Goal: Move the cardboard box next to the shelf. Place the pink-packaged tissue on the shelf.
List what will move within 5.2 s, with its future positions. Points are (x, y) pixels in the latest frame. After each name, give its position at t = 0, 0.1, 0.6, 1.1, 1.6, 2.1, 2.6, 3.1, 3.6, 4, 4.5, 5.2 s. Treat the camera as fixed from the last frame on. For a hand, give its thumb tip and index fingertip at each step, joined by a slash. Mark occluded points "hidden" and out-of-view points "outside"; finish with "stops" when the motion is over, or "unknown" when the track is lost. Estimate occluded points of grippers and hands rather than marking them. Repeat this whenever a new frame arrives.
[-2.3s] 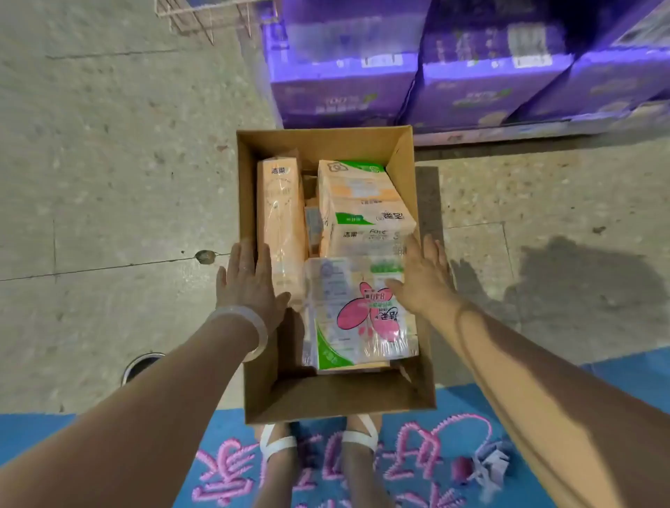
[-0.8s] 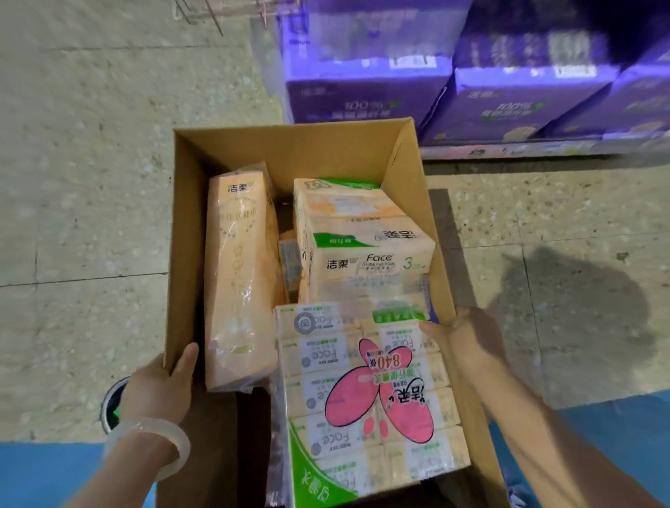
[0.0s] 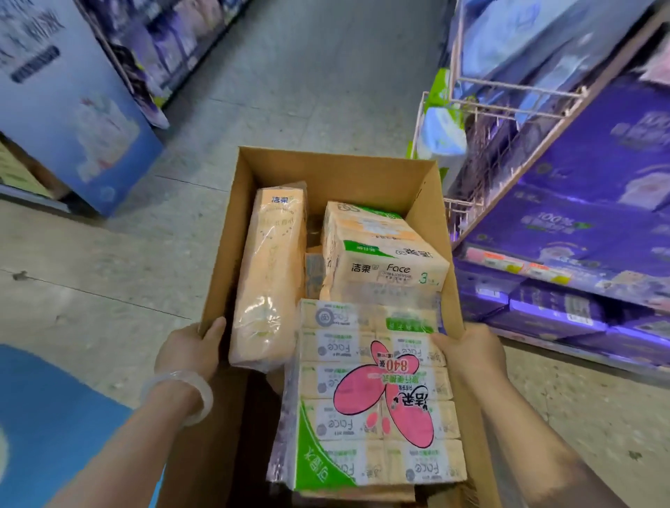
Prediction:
open cardboard box: (333, 351) (308, 335) (204, 181) outside outside outside outside outside outside outside outside outside
tissue pack with pink butterfly: (375, 396) (349, 386) (251, 224) (221, 32) outside outside outside outside outside outside outside outside
orange tissue pack with green corners: (382, 257) (362, 240) (257, 111) outside outside outside outside outside outside outside outside outside
long peach tissue pack: (268, 274) (241, 261) (134, 128) outside outside outside outside outside outside outside outside outside
left hand: (219, 313)/(219, 332) (185, 296)/(187, 321) (83, 164)/(80, 197) outside outside outside outside outside outside outside outside outside
right hand: (433, 331)/(438, 334) (416, 323)/(420, 329) (316, 177)/(324, 191) (280, 8)/(288, 23) outside outside outside outside outside outside outside outside

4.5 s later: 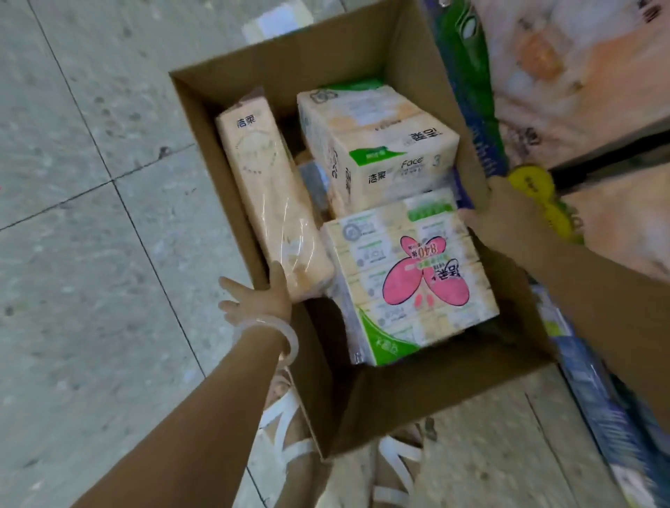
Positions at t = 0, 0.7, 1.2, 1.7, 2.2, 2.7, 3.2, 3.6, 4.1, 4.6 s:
open cardboard box: (361, 230) (387, 239) (387, 239) (387, 239) (387, 239) (387, 239) hidden hidden hidden hidden
tissue pack with pink butterfly: (411, 274) (417, 275) (416, 273) (419, 271) (457, 231) hidden hidden hidden hidden hidden
orange tissue pack with green corners: (375, 147) (389, 124) (389, 124) (389, 124) (389, 124) hidden hidden hidden hidden hidden
long peach tissue pack: (274, 197) (294, 177) (294, 177) (294, 177) (294, 177) (294, 177) hidden hidden hidden hidden
left hand: (272, 261)/(219, 278) (322, 290)/(297, 267) (332, 289)/(302, 265) (329, 288)/(289, 264) (372, 194)/(298, 160) unknown
right hand: (456, 209)/(479, 203) (461, 285)/(487, 299) (451, 275)/(432, 302) (443, 276)/(428, 282) (501, 247)/(471, 247) unknown

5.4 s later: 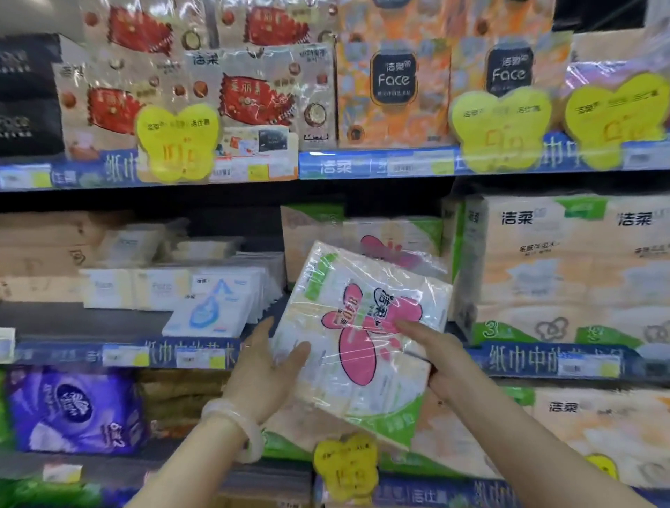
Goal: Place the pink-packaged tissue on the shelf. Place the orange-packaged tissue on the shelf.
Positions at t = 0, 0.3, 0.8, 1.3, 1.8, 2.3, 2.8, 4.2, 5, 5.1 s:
tissue pack with pink butterfly: (361, 337) (382, 279) (380, 279) (383, 283) (377, 275) (395, 275) (391, 273) hidden hidden hidden
left hand: (308, 341)/(282, 314) (339, 292)/(327, 268) (350, 299)/(335, 273) (373, 255)/(358, 220) (364, 286)/(343, 282) (369, 254)/(350, 254) (367, 293)/(326, 261) outside outside outside
right hand: (389, 324)/(398, 320) (408, 270)/(409, 264) (398, 271)/(417, 258) (399, 309)/(419, 289) (399, 259)/(410, 214) (388, 294)/(432, 241) (388, 312)/(414, 255) outside outside outside

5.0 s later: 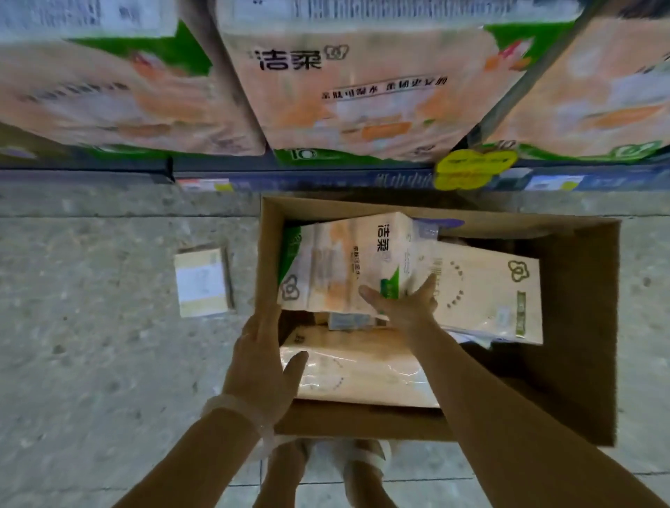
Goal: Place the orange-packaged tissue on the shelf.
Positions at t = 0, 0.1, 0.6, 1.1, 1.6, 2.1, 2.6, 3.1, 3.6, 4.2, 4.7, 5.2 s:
orange tissue pack with green corners: (348, 264) (346, 265) (350, 266) (509, 263) hidden hidden hidden hidden hidden hidden hidden hidden
left hand: (303, 344)/(285, 294) (308, 328)/(291, 282) (316, 315)/(298, 272) (288, 353)/(187, 138) unknown
right hand: (361, 289)/(432, 274) (351, 279)/(416, 264) (358, 294)/(405, 275) (578, 431)/(585, 276) unknown

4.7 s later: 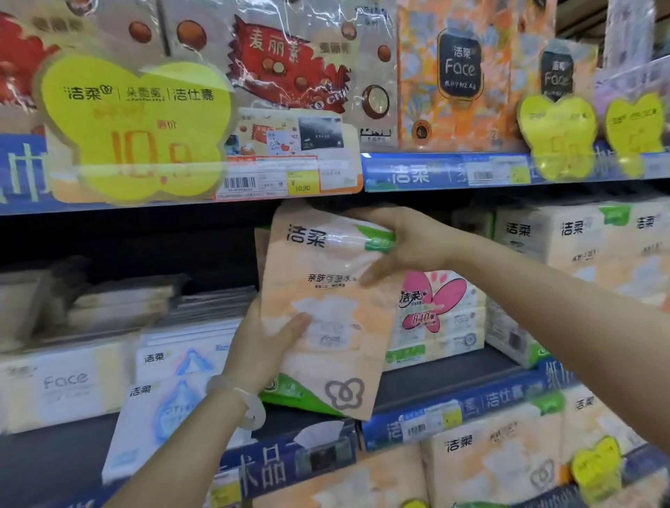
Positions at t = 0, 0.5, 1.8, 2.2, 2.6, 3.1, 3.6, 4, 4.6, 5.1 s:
tissue pack with pink butterfly: (434, 312) (434, 312) (431, 302) (447, 307) (447, 309) (449, 309) (449, 308) (449, 308) (456, 309) (456, 309)
orange tissue pack with green corners: (328, 309) (307, 313) (320, 304) (329, 309) stops
left hand: (309, 313)/(293, 292) (301, 378)/(261, 333) (306, 316)/(287, 309) (312, 321)/(293, 315) (312, 323)/(290, 312) (313, 330)/(287, 310) (313, 329)/(278, 309) (329, 349)/(276, 301) (370, 385)/(286, 325) outside/(388, 451)
right hand: (358, 282)/(346, 224) (331, 372)/(363, 303) (394, 279)/(396, 235) (409, 282)/(407, 243) (410, 281)/(408, 241) (411, 280)/(409, 248) (408, 286)/(410, 222) (411, 305)/(408, 236) (413, 354)/(408, 263) outside/(448, 420)

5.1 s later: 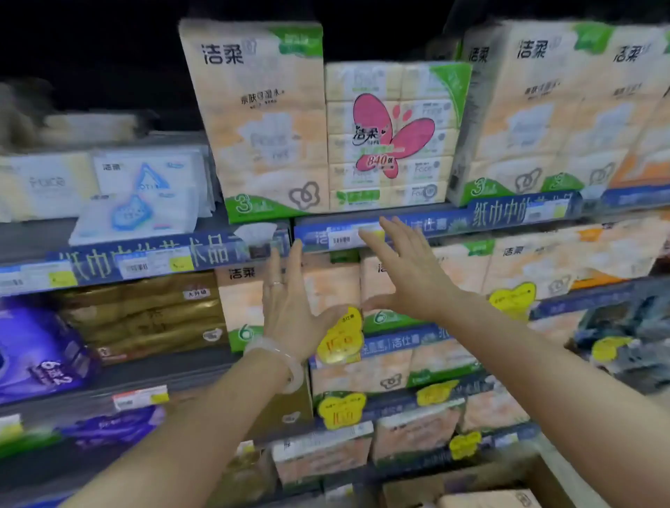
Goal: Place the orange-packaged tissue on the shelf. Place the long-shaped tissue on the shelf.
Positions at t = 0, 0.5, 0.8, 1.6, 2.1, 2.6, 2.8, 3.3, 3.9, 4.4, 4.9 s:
long peach tissue pack: hidden outside outside outside outside outside outside outside (524, 469) outside outside
left hand: (348, 299)/(298, 233) (374, 497)/(343, 422) outside/(372, 490) outside outside outside outside outside/(443, 492) (516, 487)/(446, 427) outside unknown
right hand: (359, 302)/(361, 225) (413, 491)/(412, 422) outside/(466, 503) outside outside outside outside outside/(455, 500) (525, 488)/(484, 413) outside/(273, 438) outside

